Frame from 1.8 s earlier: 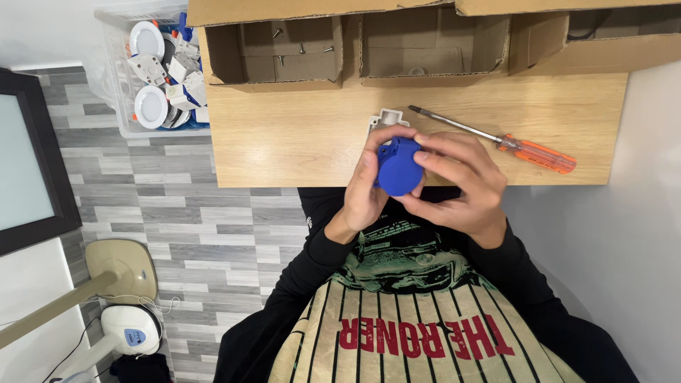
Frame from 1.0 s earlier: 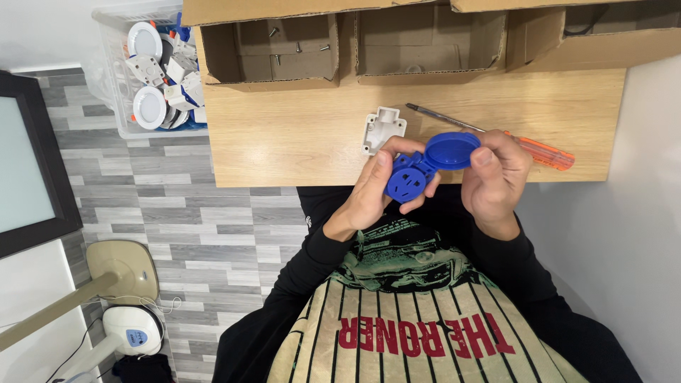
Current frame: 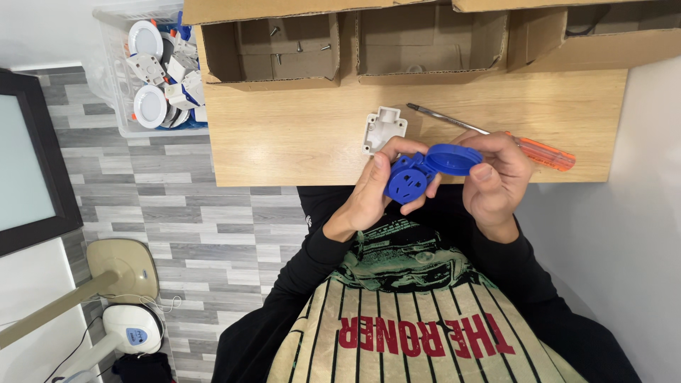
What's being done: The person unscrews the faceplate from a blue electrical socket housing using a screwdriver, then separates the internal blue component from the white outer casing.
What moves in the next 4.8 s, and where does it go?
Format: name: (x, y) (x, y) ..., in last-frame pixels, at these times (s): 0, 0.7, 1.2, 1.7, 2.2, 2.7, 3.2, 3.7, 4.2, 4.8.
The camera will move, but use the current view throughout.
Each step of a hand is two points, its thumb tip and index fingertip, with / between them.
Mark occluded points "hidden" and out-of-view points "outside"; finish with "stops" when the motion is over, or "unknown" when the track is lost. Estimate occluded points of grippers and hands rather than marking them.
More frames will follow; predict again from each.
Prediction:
left hand: (378, 151)/(430, 152) (373, 155)/(430, 153) (369, 156)/(430, 154) (371, 155)/(431, 153) (372, 155)/(431, 153) (371, 154)/(430, 151) (377, 161)/(427, 147) (411, 198)/(432, 151) (434, 214)/(423, 142) (424, 198)/(421, 143)
right hand: (479, 163)/(463, 151) (476, 173)/(461, 154) (472, 176)/(459, 153) (470, 178)/(457, 153) (470, 177)/(457, 154) (470, 178)/(457, 154) (435, 206)/(449, 154) (416, 203)/(444, 146) (440, 178)/(441, 154) (439, 173)/(443, 144)

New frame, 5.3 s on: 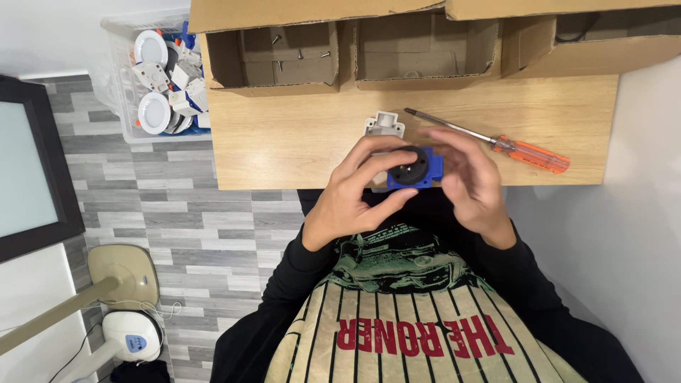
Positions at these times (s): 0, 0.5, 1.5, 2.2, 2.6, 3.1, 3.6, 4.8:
white socket casing: (384, 128) (384, 128) (384, 128) (383, 141) (402, 150) (405, 151) (392, 151) (397, 159)
left hand: (415, 191)/(417, 153) (411, 184)/(407, 144) outside (397, 163)/(383, 109) (398, 172)/(393, 122) (398, 175)/(398, 117) (384, 179)/(384, 124) (388, 175)/(396, 135)
right hand: (442, 177)/(432, 133) (422, 171)/(425, 147) (407, 159)/(411, 133) (427, 148)/(430, 121) (401, 175)/(431, 125) (398, 175)/(426, 134) (390, 179)/(417, 135) (421, 185)/(438, 116)

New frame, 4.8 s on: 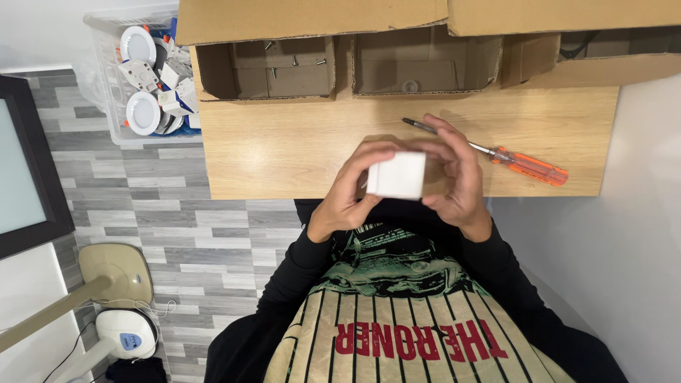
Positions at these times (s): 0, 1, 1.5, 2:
white socket casing: (397, 174) (403, 170) (411, 142) hidden
left hand: (388, 189)/(396, 150) (397, 197)/(392, 148) (395, 181)/(376, 137) (392, 188)/(392, 158)
right hand: (421, 201)/(439, 131) (405, 211)/(413, 158) (419, 166)/(421, 141) outside

